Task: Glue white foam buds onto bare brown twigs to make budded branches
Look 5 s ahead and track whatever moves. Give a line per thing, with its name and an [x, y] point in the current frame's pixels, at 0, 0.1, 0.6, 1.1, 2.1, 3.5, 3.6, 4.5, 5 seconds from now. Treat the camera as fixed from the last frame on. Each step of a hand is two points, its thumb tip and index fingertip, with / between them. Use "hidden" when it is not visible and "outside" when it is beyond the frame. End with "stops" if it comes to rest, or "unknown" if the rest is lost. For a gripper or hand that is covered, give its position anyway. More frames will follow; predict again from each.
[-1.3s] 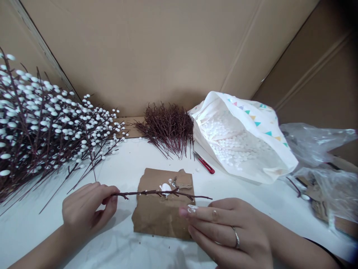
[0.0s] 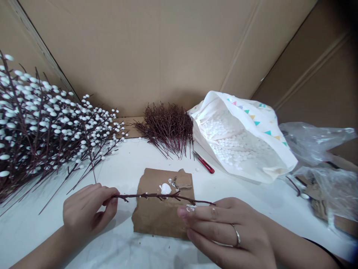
brown branching twig: [163, 196] [163, 196] [163, 196] [142, 167] [144, 168] [169, 172] [170, 172] [172, 170] [172, 170]
white foam bud: hidden hidden hidden hidden hidden [173, 201] [173, 201] [174, 201] [183, 193]
left hand: [113, 194]/[118, 199] [113, 194]/[118, 199] [112, 195]/[118, 199] [115, 188]/[119, 184] [131, 192]/[131, 210] [163, 201]/[159, 220] [165, 201]/[160, 220] [166, 199]/[161, 221] [167, 199]/[160, 222]
right hand: [210, 258]/[189, 239] [211, 258]/[190, 239] [216, 259]/[192, 239] [218, 244]/[202, 217] [231, 157]/[228, 165] [173, 203]/[172, 201] [173, 203]/[171, 202] [174, 204]/[172, 202] [186, 195]/[183, 193]

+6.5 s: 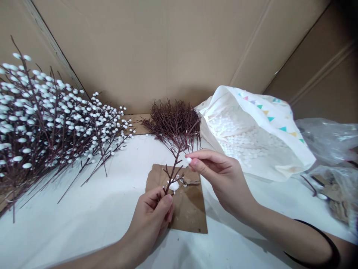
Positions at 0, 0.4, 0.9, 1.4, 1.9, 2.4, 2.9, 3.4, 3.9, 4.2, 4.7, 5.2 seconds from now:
white foam bud: [189, 160] [189, 160] [182, 172] [181, 190] [174, 195] [178, 191] [181, 173] [170, 170] [174, 166] [183, 190] [175, 193] [177, 195]
left hand: [173, 192]/[166, 212] [173, 191]/[165, 211] [171, 192]/[162, 212] [171, 190]/[164, 211] [172, 190]/[166, 211] [172, 190]/[165, 211] [170, 194]/[163, 213] [171, 194]/[163, 213] [171, 194]/[164, 214] [168, 192]/[165, 213] [171, 193]/[167, 213] [172, 196]/[171, 218]
right hand: [190, 161]/[186, 158] [191, 161]/[188, 160] [183, 172]/[181, 173] [183, 192]/[181, 190] [177, 201]/[176, 199] [180, 197]/[181, 197] [189, 176]/[181, 176] [178, 168]/[172, 171] [181, 169]/[176, 169] [188, 192]/[183, 190] [179, 195]/[174, 193] [180, 196]/[175, 195]

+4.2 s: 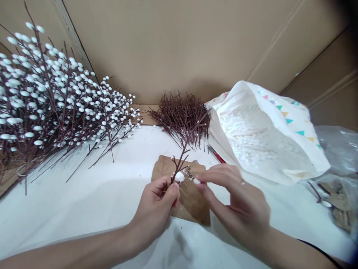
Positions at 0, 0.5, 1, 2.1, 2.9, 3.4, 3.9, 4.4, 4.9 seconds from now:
brown branching twig: [181, 158] [184, 159] [190, 160] [189, 161] [183, 161] [199, 160] [182, 156] [172, 150] [180, 158]
white foam bud: [196, 181] [186, 183] [187, 185] [185, 187] [184, 189] [183, 190] [176, 182] [170, 175] hidden
left hand: [177, 182]/[174, 201] [181, 183]/[177, 201] [181, 186]/[179, 207] [183, 186]/[180, 206] [179, 184]/[180, 200] [179, 186]/[177, 202] [170, 172]/[168, 182] [164, 169]/[160, 175] [171, 174]/[169, 177]
right hand: [201, 184]/[198, 181] [189, 186]/[185, 183] [190, 187]/[185, 185] [188, 188]/[183, 187] [213, 166]/[208, 167] [243, 156]/[240, 159] [243, 152]/[233, 153] [206, 218]/[202, 218] [205, 187]/[196, 186]

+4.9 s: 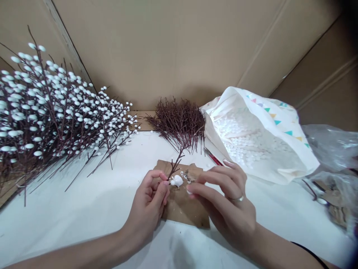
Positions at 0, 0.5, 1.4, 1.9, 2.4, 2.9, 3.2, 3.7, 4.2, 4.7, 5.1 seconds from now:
brown branching twig: [176, 162] [181, 165] [182, 165] [182, 165] [181, 165] [182, 164] [181, 165] [185, 162] [180, 162] [178, 163] [185, 169]
white foam bud: hidden hidden hidden hidden hidden hidden hidden [165, 184] [159, 188] [158, 190] [165, 200]
white foam bud: [189, 191] [175, 185] [176, 186] [175, 186] [174, 185] [174, 186] [174, 190] [174, 198] [169, 203] hidden hidden
white foam bud: hidden hidden hidden hidden hidden hidden hidden hidden hidden [217, 168] [195, 193]
left hand: [167, 178]/[166, 182] [170, 182]/[173, 186] [170, 182]/[175, 184] [171, 182]/[176, 184] [171, 182]/[176, 185] [170, 183]/[172, 187] [170, 181]/[174, 184] [179, 182]/[173, 199] [177, 184]/[166, 200] [178, 185]/[173, 198] [191, 189]/[192, 190]
right hand: [199, 189]/[191, 190] [186, 182]/[180, 182] [184, 181]/[178, 185] [184, 179]/[177, 184] [184, 181]/[177, 185] [183, 182]/[175, 185] [224, 156]/[223, 157] [239, 158]/[238, 162] [244, 161]/[250, 169] [218, 167]/[220, 171] [196, 192]/[197, 196]

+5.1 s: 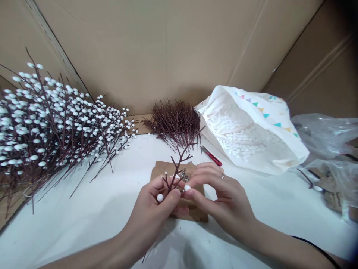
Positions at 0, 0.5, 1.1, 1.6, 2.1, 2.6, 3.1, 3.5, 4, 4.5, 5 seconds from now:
brown branching twig: [177, 167] [174, 167] [184, 174] [181, 174] [181, 171] [176, 168] [180, 169] [185, 177] stops
white foam bud: [187, 188] [185, 190] [184, 192] [183, 193] [182, 192] [181, 190] [183, 190] [183, 194] stops
left hand: [184, 185]/[185, 186] [182, 185]/[182, 191] [184, 193]/[179, 202] [184, 191]/[182, 201] [181, 191]/[179, 201] [178, 185]/[171, 199] [177, 189]/[168, 202] [177, 193]/[173, 204] [178, 192]/[177, 202] [176, 190]/[173, 201] [177, 192]/[175, 204]
right hand: [188, 188]/[188, 190] [188, 191]/[185, 192] [188, 192]/[184, 194] [185, 195]/[182, 197] [183, 192]/[182, 194] [185, 192]/[182, 190] [186, 190]/[183, 190] [189, 194]/[185, 199] stops

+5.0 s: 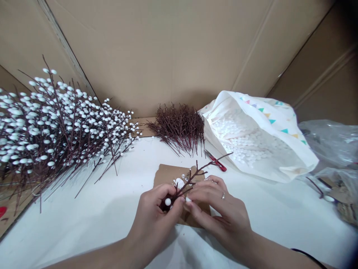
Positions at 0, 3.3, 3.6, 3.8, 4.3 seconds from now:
brown branching twig: [189, 180] hidden [173, 173] [176, 172] [190, 178]
white foam bud: [168, 202] hidden [158, 192] [159, 192] [163, 193]
white foam bud: [188, 200] hidden [179, 189] [180, 190] [186, 202]
right hand: [194, 199]/[190, 204] [241, 149]/[232, 152] [249, 156]/[241, 160] [251, 156]/[241, 160] [210, 160]/[208, 159]

